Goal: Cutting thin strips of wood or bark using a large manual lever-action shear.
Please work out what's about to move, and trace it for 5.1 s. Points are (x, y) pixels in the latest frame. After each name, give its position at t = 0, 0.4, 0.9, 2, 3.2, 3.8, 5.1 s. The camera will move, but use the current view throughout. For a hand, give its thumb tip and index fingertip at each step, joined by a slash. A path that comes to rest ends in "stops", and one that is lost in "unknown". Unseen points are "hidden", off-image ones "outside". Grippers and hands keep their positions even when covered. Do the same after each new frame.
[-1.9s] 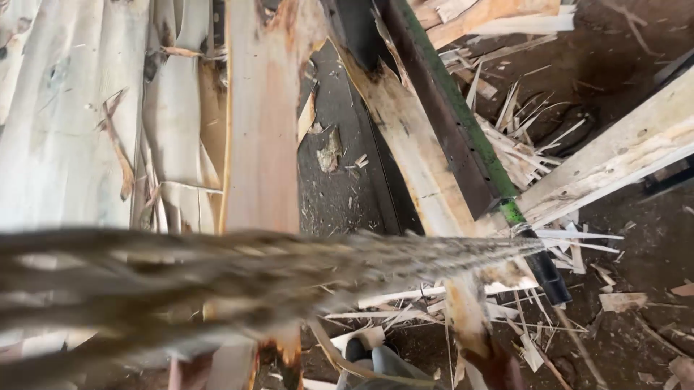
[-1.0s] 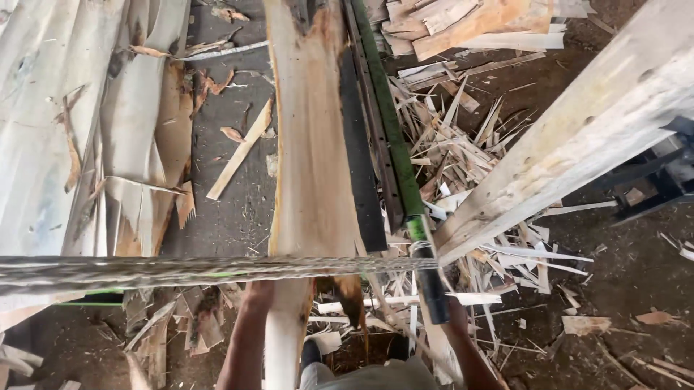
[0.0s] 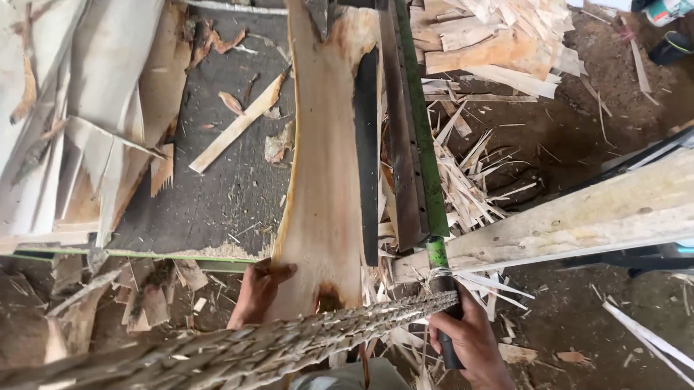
green shear lever with blade and black handle: (421, 152) (421, 154) (414, 156) (401, 165) (411, 167) (402, 172) (416, 153)
forked pale veneer sheet: (325, 179) (342, 174) (347, 165) (353, 166) (360, 143) (356, 147) (326, 145)
braided rope: (249, 352) (245, 341) (241, 324) (275, 362) (253, 350) (256, 348) (167, 243)
left hand: (292, 267)/(293, 270) (295, 263)/(303, 260) (319, 264)/(315, 243) (323, 239)/(316, 242) (334, 204)/(319, 209) (328, 198)/(322, 201) (337, 233)/(326, 216)
right hand: (431, 317)/(432, 286) (430, 314)/(432, 283) (420, 306)/(421, 276) (396, 311)/(407, 288) (414, 302)/(428, 281) (398, 295)/(407, 287) (413, 294)/(424, 279)

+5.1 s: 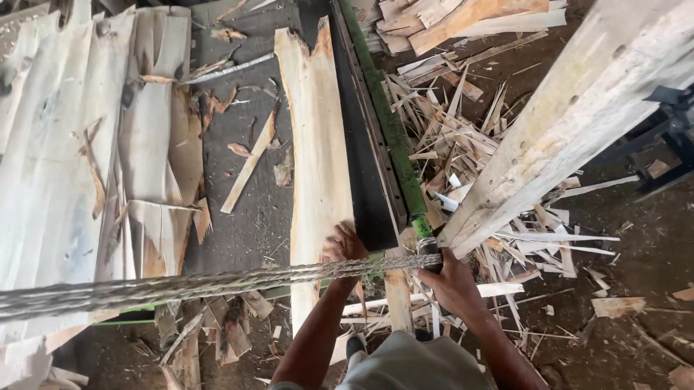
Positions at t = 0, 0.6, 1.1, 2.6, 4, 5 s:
forked pale veneer sheet: (319, 163) (317, 147) (343, 169) (361, 154) (368, 161) (367, 155)
braided rope: (222, 284) (220, 279) (216, 288) (250, 332) (317, 328) (341, 320)
left hand: (354, 236)/(340, 224) (297, 213)/(295, 207) (341, 231)/(327, 207) (371, 217)/(359, 199) (385, 223)/(363, 197) (389, 227)/(368, 204)
right hand: (419, 272)/(431, 255) (420, 267)/(432, 253) (416, 269)/(430, 262) (416, 278)/(424, 252) (424, 282)/(436, 256) (412, 286)/(424, 266)

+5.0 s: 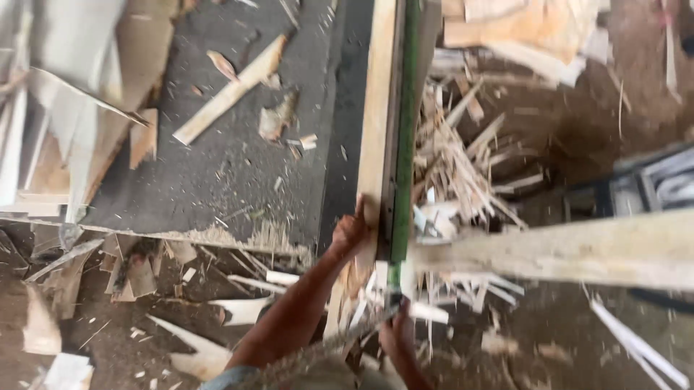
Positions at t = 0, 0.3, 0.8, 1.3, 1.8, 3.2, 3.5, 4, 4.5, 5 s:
green shear lever with blade and black handle: (403, 152) (403, 158) (423, 164) (423, 164) (429, 188) (426, 172) (422, 176) (430, 184) stops
forked pale veneer sheet: (375, 146) (367, 149) (371, 167) (350, 172) (199, 179) (272, 149) (291, 199) (264, 247) (188, 269) (155, 196)
braided rope: (320, 352) (314, 364) (195, 377) (195, 377) (220, 385) (174, 367) outside outside stops
left hand: (368, 231)/(355, 199) (360, 228)/(352, 195) (358, 236)/(360, 230) (357, 212)/(356, 203) (300, 197)/(293, 194) (274, 216)/(271, 210) (241, 225)/(238, 218) (178, 241)/(176, 231) (173, 243)/(170, 234) (151, 195)/(151, 190)
right hand: (383, 310)/(400, 292) (389, 314)/(404, 297) (406, 326)/(393, 317) (375, 319)/(374, 319) (442, 327)/(437, 297) (401, 328)/(424, 308) (440, 331)/(419, 326) (289, 252)/(284, 247) (259, 255)/(251, 264) (430, 309)/(411, 296)

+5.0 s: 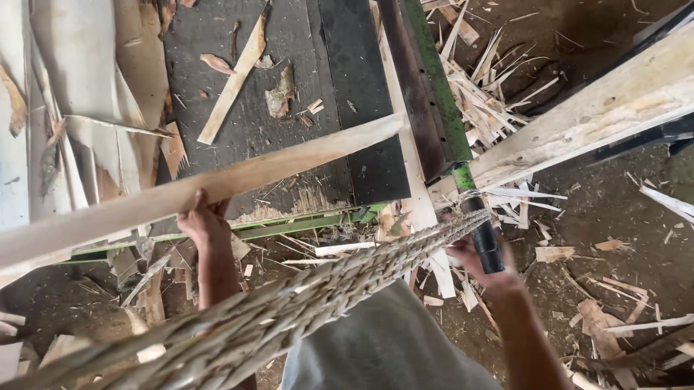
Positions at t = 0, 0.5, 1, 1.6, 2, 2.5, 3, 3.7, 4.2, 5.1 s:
green shear lever with blade and black handle: (439, 103) (442, 104) (418, 111) (466, 86) stops
forked pale veneer sheet: (201, 190) (214, 162) (200, 177) (234, 223) (67, 274) hidden hidden hidden hidden hidden
pale veneer piece with bark tip: (412, 168) (412, 168) (412, 168) (412, 168) (412, 168) (412, 168) (413, 151) (431, 146) (519, 79) (345, 81)
braided rope: (287, 309) (409, 292) (341, 316) (267, 242) stops
left hand: (197, 188)/(195, 186) (215, 159)/(214, 158) (212, 175)/(209, 171) (234, 231)/(232, 225) (84, 337)/(114, 299) (306, 247)/(308, 244) (357, 262)/(354, 252) (338, 275)/(337, 270) (376, 163)/(375, 154) (339, 170)/(352, 170)
right hand: (469, 221)/(448, 218) (469, 238)/(471, 212) (443, 251)/(448, 233) (405, 225)/(408, 214) (321, 255)/(313, 231) (377, 262)/(378, 250) (424, 255)/(435, 252) (426, 251)/(428, 247) (510, 201)/(509, 189) (523, 172)/(513, 174)

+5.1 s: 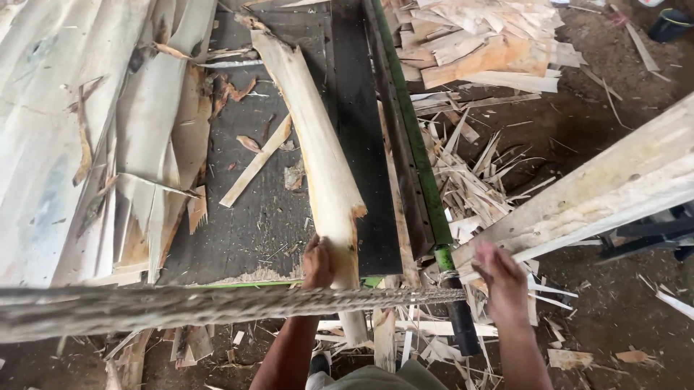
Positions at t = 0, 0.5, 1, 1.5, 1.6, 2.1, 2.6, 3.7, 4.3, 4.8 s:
green shear lever with blade and black handle: (418, 163) (418, 163) (418, 163) (407, 167) (407, 165) (392, 178) (396, 184) (400, 182) (395, 185) (398, 194)
pale veneer piece with bark tip: (323, 168) (319, 183) (367, 204) (375, 217) (376, 215) (370, 204) (372, 206) (374, 198) stops
braided rope: (233, 305) (233, 305) (233, 305) (248, 335) (254, 339) (265, 359) (335, 363) (362, 365) (295, 375) (261, 372)
left hand: (321, 240)/(334, 241) (344, 253)/(350, 247) (348, 236)/(347, 228) (354, 241)/(346, 215) (355, 242)/(348, 216) (361, 231)/(354, 208) (365, 230)/(358, 208) (366, 233)/(361, 202) (368, 226)/(361, 203) (370, 228)/(362, 202)
right hand: (482, 257)/(477, 258) (367, 340)/(375, 298) (406, 366)/(422, 316) (428, 317)/(433, 298) (423, 316)/(431, 292) (409, 316)/(425, 293) (416, 317)/(428, 293) (423, 318)/(432, 302) (416, 308)/(425, 294) (416, 313)/(432, 295)

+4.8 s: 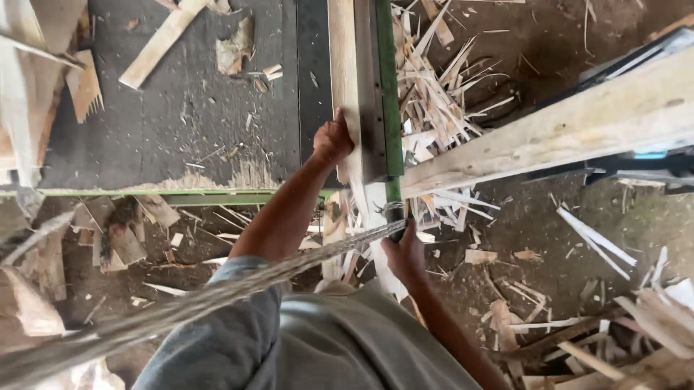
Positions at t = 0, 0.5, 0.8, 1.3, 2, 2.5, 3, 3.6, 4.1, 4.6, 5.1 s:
green shear lever with blade and black handle: (385, 103) (399, 105) (398, 107) (401, 103) (396, 105) (392, 110) (375, 117) (415, 90) stops
pale veneer piece with bark tip: (347, 103) (348, 104) (346, 106) (347, 104) (352, 105) (349, 108) (345, 109) (301, 104) (247, 82) (200, 84) (189, 61)
tapered pale veneer offcut: hidden hidden hidden hidden hidden hidden hidden (364, 188) (411, 181) (482, 156) (402, 18)
braided rope: (211, 295) (219, 286) (225, 285) (273, 292) (262, 301) (268, 290) (252, 296) stops
left hand: (344, 141)/(337, 107) (338, 145)/(334, 111) (339, 154)/(335, 118) (335, 160)/(333, 121) (339, 156)/(338, 121) (338, 156)/(335, 121) (353, 154)/(334, 124) (318, 169)/(313, 158) (316, 182)/(308, 172) (261, 188)/(262, 182) (248, 199)/(249, 192)
right hand: (386, 240)/(404, 223) (397, 240)/(415, 222) (395, 239)/(413, 220) (398, 234)/(416, 213) (391, 240)/(408, 223) (396, 239)/(413, 220) (380, 243)/(398, 228) (385, 249)/(384, 249) (401, 247)/(401, 241) (466, 239)/(466, 227) (413, 65)/(429, 23)

